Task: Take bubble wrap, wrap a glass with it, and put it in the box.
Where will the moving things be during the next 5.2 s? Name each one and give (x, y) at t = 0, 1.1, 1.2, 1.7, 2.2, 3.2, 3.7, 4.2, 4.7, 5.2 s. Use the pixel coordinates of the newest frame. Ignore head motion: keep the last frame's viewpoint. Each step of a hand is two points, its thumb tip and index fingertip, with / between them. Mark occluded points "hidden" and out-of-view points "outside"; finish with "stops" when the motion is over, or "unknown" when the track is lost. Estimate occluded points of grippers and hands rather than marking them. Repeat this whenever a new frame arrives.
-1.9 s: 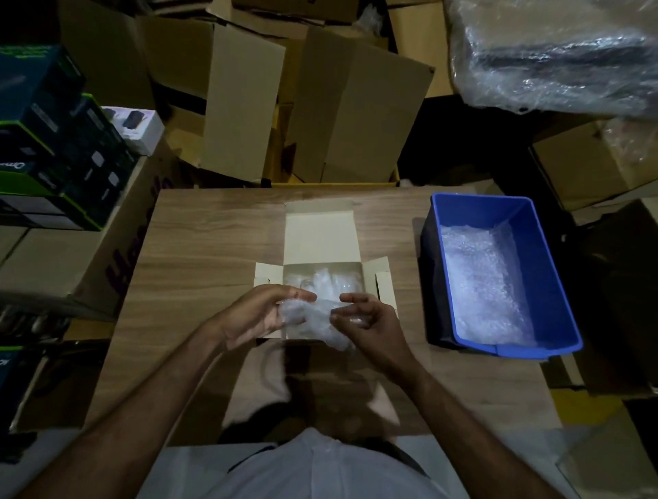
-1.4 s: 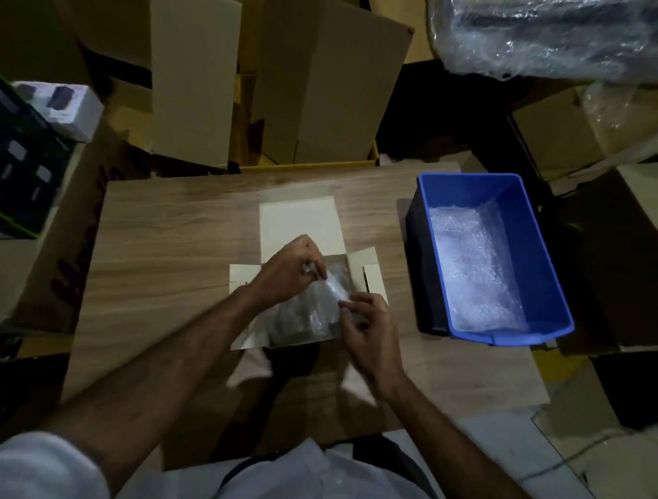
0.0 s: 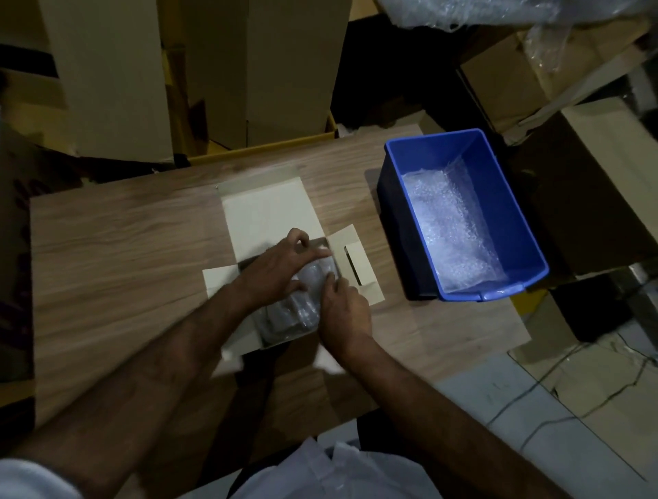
bubble wrap sheet: (450, 228) (450, 228) (450, 228) (450, 228) (450, 228) (468, 235) (440, 239) (343, 271) (306, 323) (308, 307)
left hand: (304, 290)/(327, 250) (298, 287)/(329, 257) (298, 289)/(329, 256) (300, 284)/(321, 242) (418, 257)/(410, 225) (477, 265)/(447, 211) (406, 234)/(437, 184) (279, 253)/(305, 269) (220, 292)/(218, 295) (260, 341)/(243, 295)
right hand: (319, 309)/(330, 268) (308, 300)/(330, 272) (308, 301)/(331, 272) (321, 302)/(332, 271) (447, 253)/(455, 220) (517, 228)/(496, 207) (508, 253)/(500, 232) (409, 213)/(394, 220) (358, 293)/(365, 229) (366, 299)/(355, 246)

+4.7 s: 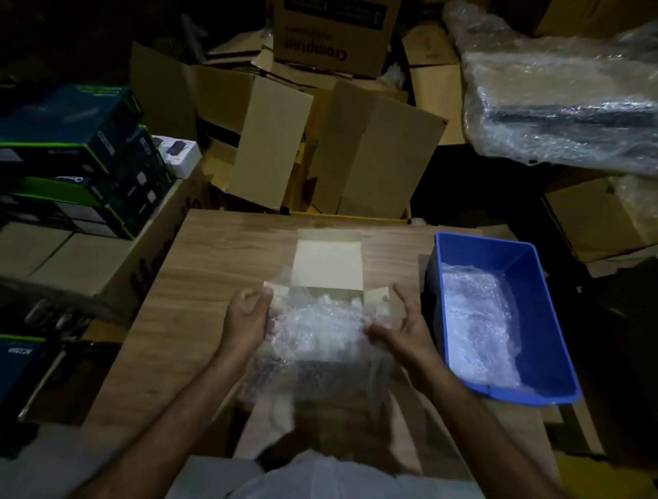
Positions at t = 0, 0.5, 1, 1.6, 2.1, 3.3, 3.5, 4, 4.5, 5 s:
bubble wrap sheet: (319, 345) (323, 330) (331, 318) (307, 354) (302, 338) (296, 333) (294, 327) stops
left hand: (268, 288)/(266, 293) (278, 328)/(281, 295) (274, 364)/(292, 336) (300, 314)/(275, 270) (288, 330)/(290, 315) (280, 319)/(291, 311) (288, 312)/(294, 306) (288, 298)/(294, 301) (292, 330)/(297, 301) (290, 331)/(297, 310)
right hand: (364, 330)/(388, 286) (369, 338)/(374, 294) (370, 297)/(370, 294) (329, 324)/(361, 284) (328, 326)/(329, 325) (311, 330)/(316, 315) (314, 326)/(315, 318) (290, 332)/(295, 324) (297, 341)/(296, 331) (327, 347)/(323, 307)

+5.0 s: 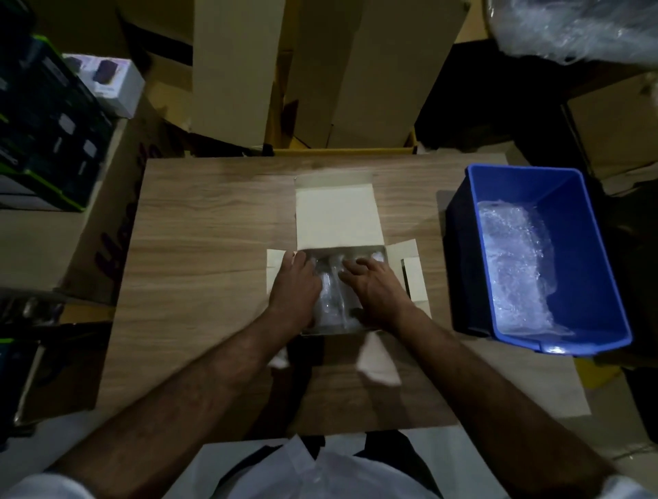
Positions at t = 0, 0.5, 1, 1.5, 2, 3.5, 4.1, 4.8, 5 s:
bubble wrap sheet: (516, 268) (516, 268) (516, 268) (516, 268) (525, 263) (499, 260) (373, 322) (357, 319) (351, 316)
left hand: (307, 303)/(310, 277) (314, 309)/(318, 255) (431, 291)/(429, 235) (499, 291)/(495, 252) (489, 277)/(500, 245) (432, 213)/(446, 237) (316, 290)/(297, 249) (325, 298)/(316, 297) (311, 303)/(324, 301)
right hand: (351, 315)/(340, 269) (361, 320)/(350, 276) (482, 275)/(487, 234) (521, 323)/(516, 271) (495, 329)/(481, 304) (552, 244)/(542, 252) (408, 311)/(407, 261) (399, 290)/(395, 286) (395, 289)/(386, 294)

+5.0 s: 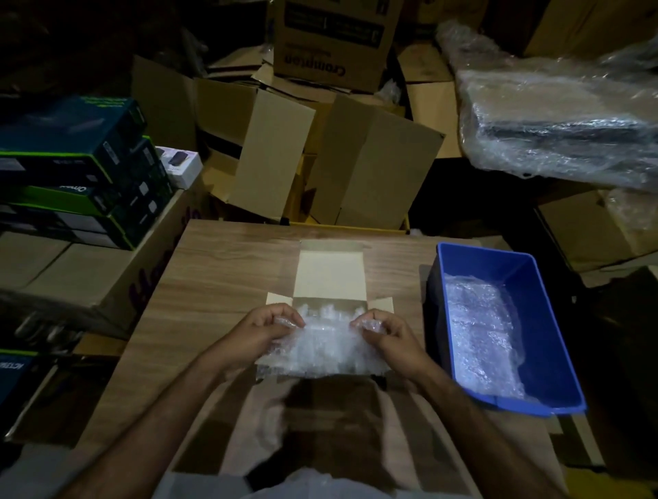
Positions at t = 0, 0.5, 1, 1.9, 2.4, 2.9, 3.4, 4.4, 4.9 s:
bubble wrap sheet: (324, 345) (325, 337) (332, 322) (330, 319) (332, 319) (330, 314) stops
bubble wrap sheet: (483, 334) (483, 334) (483, 334) (483, 334) (483, 334) (483, 334) (483, 334) (482, 327) (508, 326)
left hand: (293, 327)/(302, 326) (301, 328)/(304, 317) (306, 320)/(310, 311) (317, 353)/(322, 303) (324, 351)/(324, 305) (427, 334)/(425, 304) (455, 336)/(458, 308) (447, 334)/(462, 302) (492, 320)/(485, 276)
right hand: (362, 326)/(353, 328) (354, 326)/(354, 316) (358, 318)/(354, 310) (342, 345)/(347, 305) (340, 347)/(344, 305) (450, 339)/(460, 306) (473, 375)/(462, 353) (462, 354)/(459, 352) (520, 331)/(519, 328)

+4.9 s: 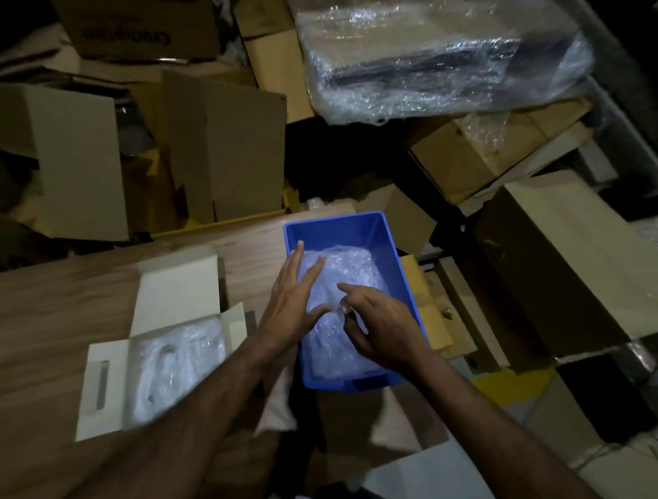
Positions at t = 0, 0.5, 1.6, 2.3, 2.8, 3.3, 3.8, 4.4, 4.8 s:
bubble wrap sheet: (341, 307) (323, 322) (112, 391) (114, 407) (115, 397) (132, 405) (142, 380) (171, 346) (171, 349)
left hand: (334, 301)/(321, 255) (296, 281)/(308, 275) (55, 360)/(91, 363) (39, 389)/(38, 350) (42, 387)/(62, 392) (44, 409)/(71, 407) (86, 402)/(84, 398) (136, 355)/(138, 353) (131, 355)/(140, 342)
right hand: (348, 311)/(347, 307) (354, 340)/(342, 300) (127, 391)/(148, 369) (177, 379)/(176, 336) (175, 360)/(188, 359) (197, 359)/(192, 367) (205, 349)/(193, 354) (207, 332)/(206, 335) (210, 333)/(206, 328)

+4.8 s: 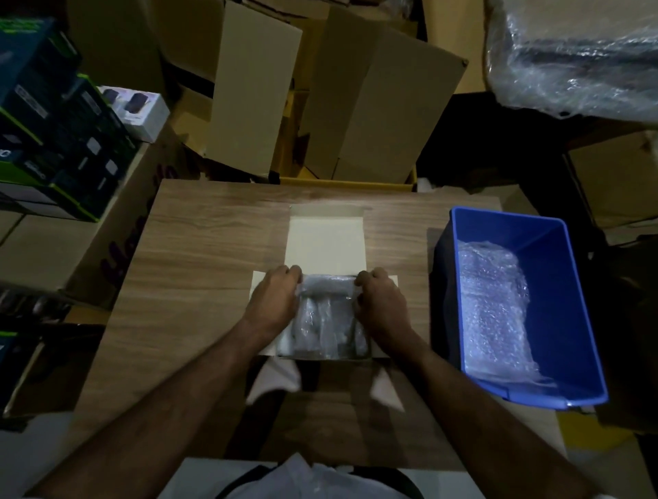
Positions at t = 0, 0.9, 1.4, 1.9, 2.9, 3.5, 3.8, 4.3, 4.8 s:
bubble wrap sheet: (328, 298) (325, 321) (325, 319) (325, 318) (332, 319) stops
bubble wrap sheet: (493, 309) (493, 309) (493, 309) (493, 309) (493, 309) (506, 303) (520, 307) (580, 331) (498, 244)
left hand: (289, 292)/(298, 283) (293, 335)/(297, 335) (303, 352)/(316, 286) (304, 345)/(320, 280) (482, 318)/(471, 291) (464, 312)/(483, 282) (469, 317)/(486, 278) (553, 285)/(551, 266) (438, 198)/(430, 209)
right hand: (364, 295)/(360, 288) (354, 342)/(346, 335) (346, 355)/(345, 283) (327, 330)/(335, 281) (502, 367)/(499, 320) (481, 372)/(476, 357) (506, 338)/(505, 331) (584, 314)/(605, 273) (570, 254)/(514, 250)

